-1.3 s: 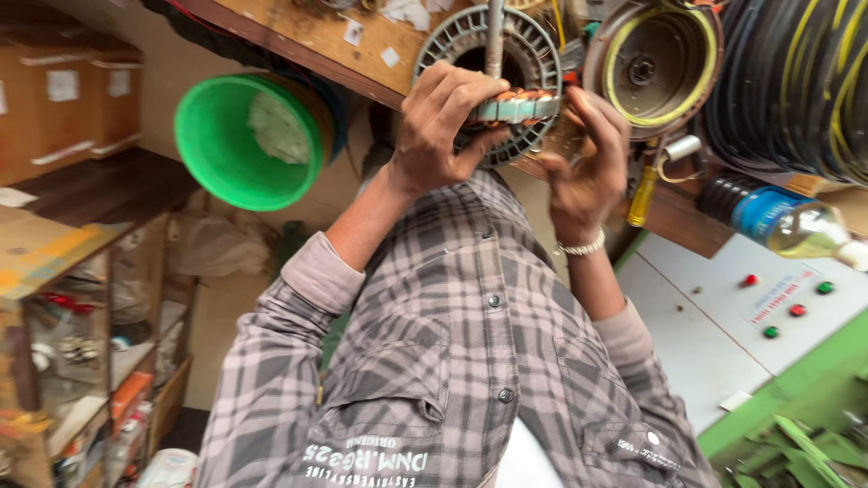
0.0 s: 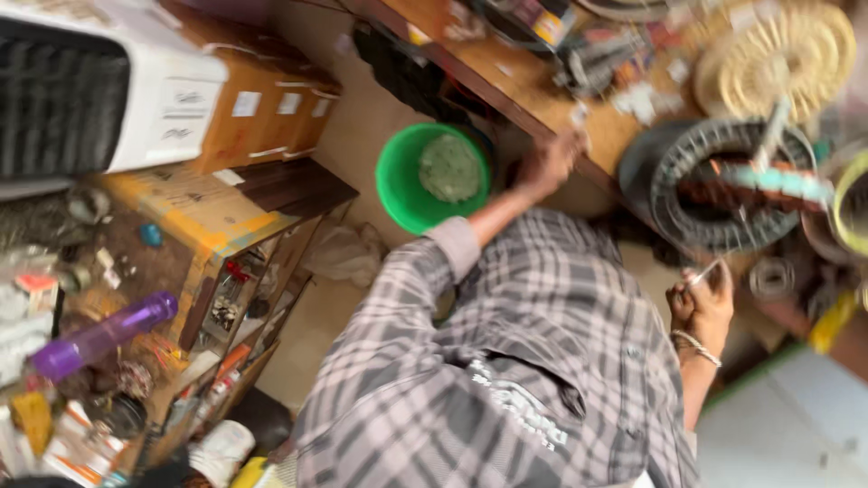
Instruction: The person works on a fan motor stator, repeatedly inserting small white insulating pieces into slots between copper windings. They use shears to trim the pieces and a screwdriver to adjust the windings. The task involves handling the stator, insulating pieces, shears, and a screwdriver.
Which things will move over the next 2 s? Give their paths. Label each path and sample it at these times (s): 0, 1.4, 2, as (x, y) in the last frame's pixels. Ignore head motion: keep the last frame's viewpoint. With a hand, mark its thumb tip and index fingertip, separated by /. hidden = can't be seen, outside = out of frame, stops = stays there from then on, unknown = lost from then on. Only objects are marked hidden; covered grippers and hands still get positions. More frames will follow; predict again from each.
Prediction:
metal shears: (705, 274) (665, 232) (716, 239)
small white insulating piece: (579, 117) (667, 175) (664, 157)
left hand: (585, 139)/(590, 131) (671, 158)/(671, 161) (664, 163)/(662, 139)
right hand: (691, 275)/(725, 254) (634, 302)/(625, 268) (655, 295)/(655, 237)

